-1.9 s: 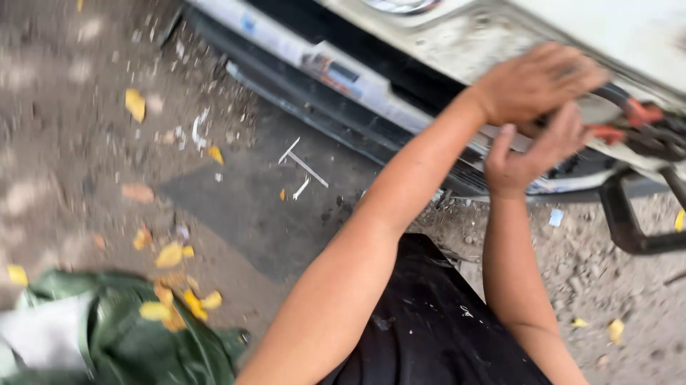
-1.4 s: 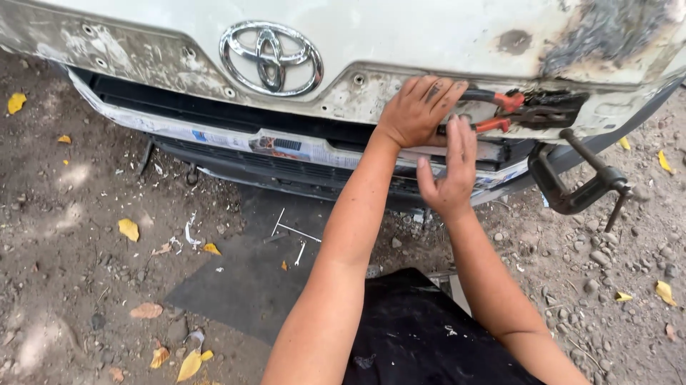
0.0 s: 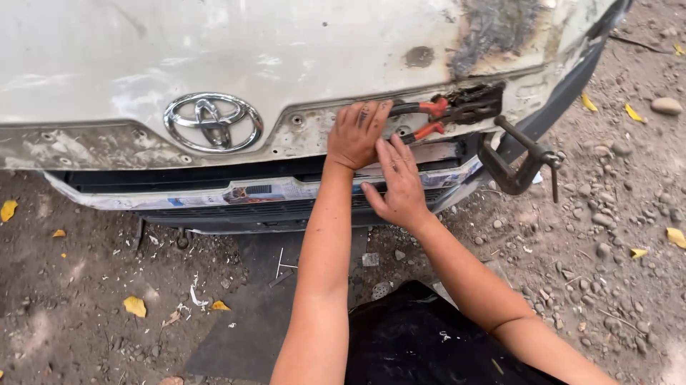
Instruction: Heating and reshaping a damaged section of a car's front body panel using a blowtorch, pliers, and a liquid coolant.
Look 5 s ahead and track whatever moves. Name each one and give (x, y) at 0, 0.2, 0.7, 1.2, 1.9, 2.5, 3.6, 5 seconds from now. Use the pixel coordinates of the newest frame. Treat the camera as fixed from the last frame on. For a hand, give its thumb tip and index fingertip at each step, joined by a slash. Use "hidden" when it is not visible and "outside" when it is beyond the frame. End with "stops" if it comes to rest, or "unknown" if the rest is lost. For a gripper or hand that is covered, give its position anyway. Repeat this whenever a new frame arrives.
pliers with red and black handles: (434, 117) (434, 118) (431, 121) (430, 120) (432, 117) (430, 117) (419, 105) (428, 98)
left hand: (386, 135)/(389, 101) (385, 133)/(388, 101) (383, 133)/(385, 102) (391, 140)/(384, 104) (405, 141)/(385, 108) (403, 141)/(382, 107) (383, 132)/(391, 85) (389, 115)/(408, 75)
right hand: (365, 184)/(380, 141) (365, 184)/(380, 141) (363, 184)/(379, 143) (380, 180)/(397, 142) (387, 174)/(416, 134) (385, 174)/(413, 134) (394, 152)/(417, 118) (412, 295)/(415, 280)

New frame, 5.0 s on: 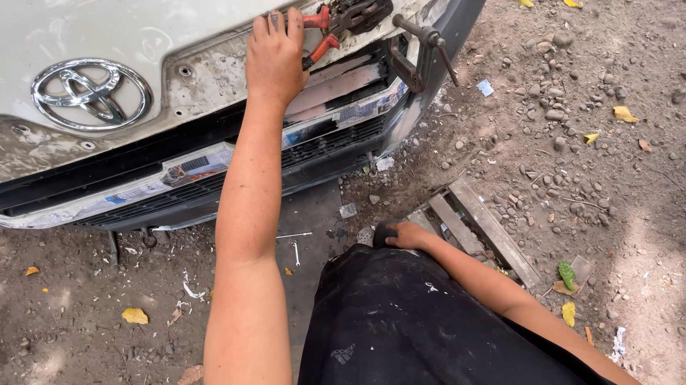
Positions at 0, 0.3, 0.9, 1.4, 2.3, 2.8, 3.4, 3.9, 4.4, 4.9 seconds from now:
right hand: (386, 243)/(387, 228) (388, 235)/(390, 219) (389, 237)/(391, 221) (386, 231)/(388, 216) (389, 235)/(392, 220) (389, 235)/(391, 219) (389, 235)/(391, 219) (407, 80)/(421, 45) (397, 59)/(407, 23) (406, 70)/(407, 38)

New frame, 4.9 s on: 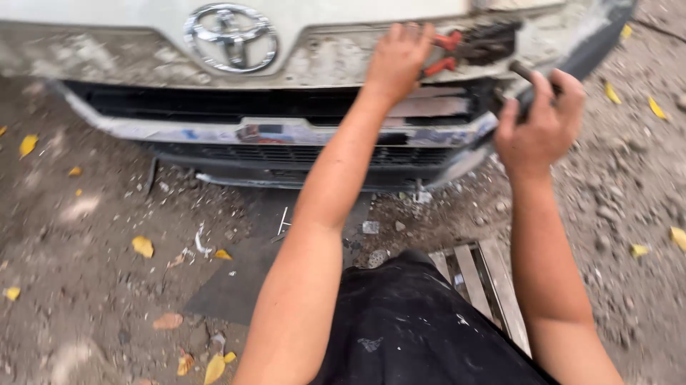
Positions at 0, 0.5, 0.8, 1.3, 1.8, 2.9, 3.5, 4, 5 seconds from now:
left hand: (410, 76)/(427, 24) (415, 54)/(427, 23) stops
right hand: (516, 111)/(533, 83) (517, 119)/(525, 97) stops

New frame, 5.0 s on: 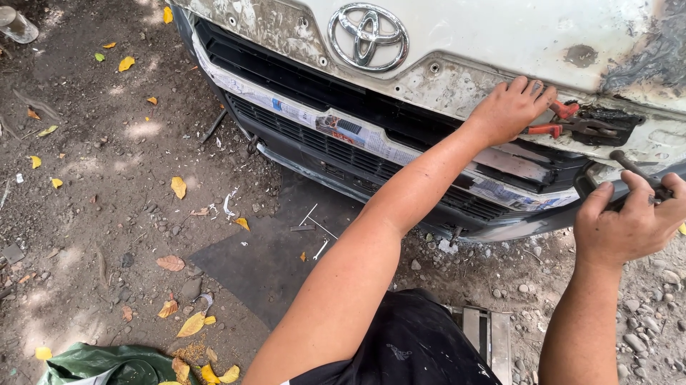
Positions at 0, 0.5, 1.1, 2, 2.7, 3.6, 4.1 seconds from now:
left hand: (522, 109)/(553, 85) (522, 109)/(552, 85) (520, 110)/(552, 85) (520, 108)/(551, 84) (521, 102)/(544, 81) (531, 95)/(550, 76) (534, 92)/(553, 72)
right hand: (611, 207)/(621, 192) (611, 207)/(620, 192) (612, 207)/(620, 191) (610, 207)/(618, 192) (603, 201)/(616, 187) (603, 194)/(593, 201) (604, 192)/(593, 200)

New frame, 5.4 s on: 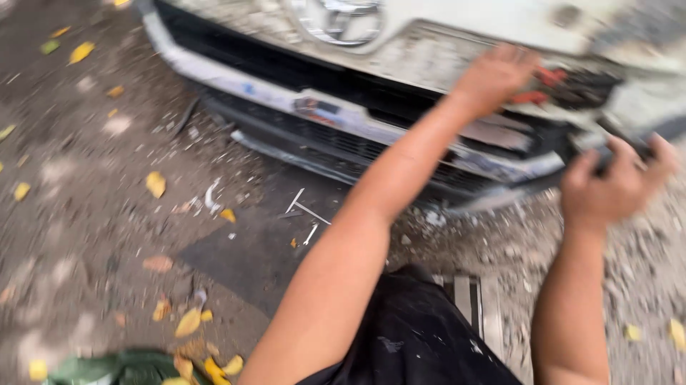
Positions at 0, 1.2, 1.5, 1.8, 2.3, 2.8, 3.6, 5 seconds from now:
pliers with red and black handles: (543, 87) (537, 79) stops
left hand: (513, 79)/(533, 53) (492, 91)/(535, 43) (492, 92)/(533, 43) (491, 93)/(532, 42) (489, 91)/(534, 40) stops
right hand: (594, 164)/(608, 149) (596, 151)/(614, 138) (597, 150)/(616, 135) (594, 149)/(613, 136) (594, 148)/(610, 135) stops

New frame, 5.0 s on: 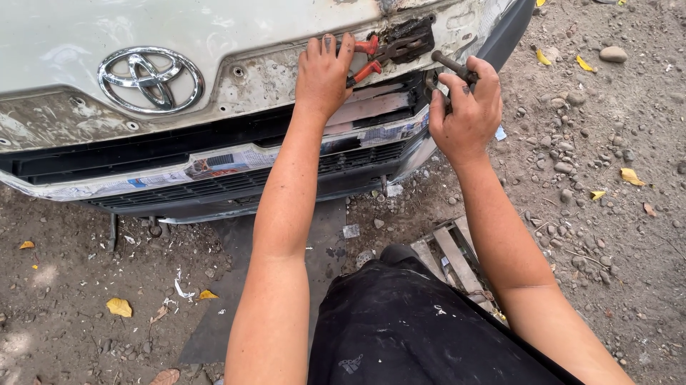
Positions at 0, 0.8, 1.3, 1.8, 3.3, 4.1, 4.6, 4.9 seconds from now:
pliers with red and black handles: (370, 56) (370, 56) (370, 57) (371, 55) (336, 161) (314, 246) (318, 269) (324, 265)
left hand: (344, 88)/(348, 35) (346, 89)/(348, 33) (346, 90)/(349, 34) (346, 88)/(349, 34) (333, 176)/(339, 169) (326, 249)/(318, 244) (329, 273)/(325, 277) (334, 268)/(324, 269)
right hand: (438, 95)/(444, 78) (439, 94)/(444, 78) (439, 95)/(444, 78) (439, 95)/(444, 78) (359, 194)/(357, 173) (407, 74)/(429, 51) (397, 72)/(422, 39) (396, 84)/(428, 47)

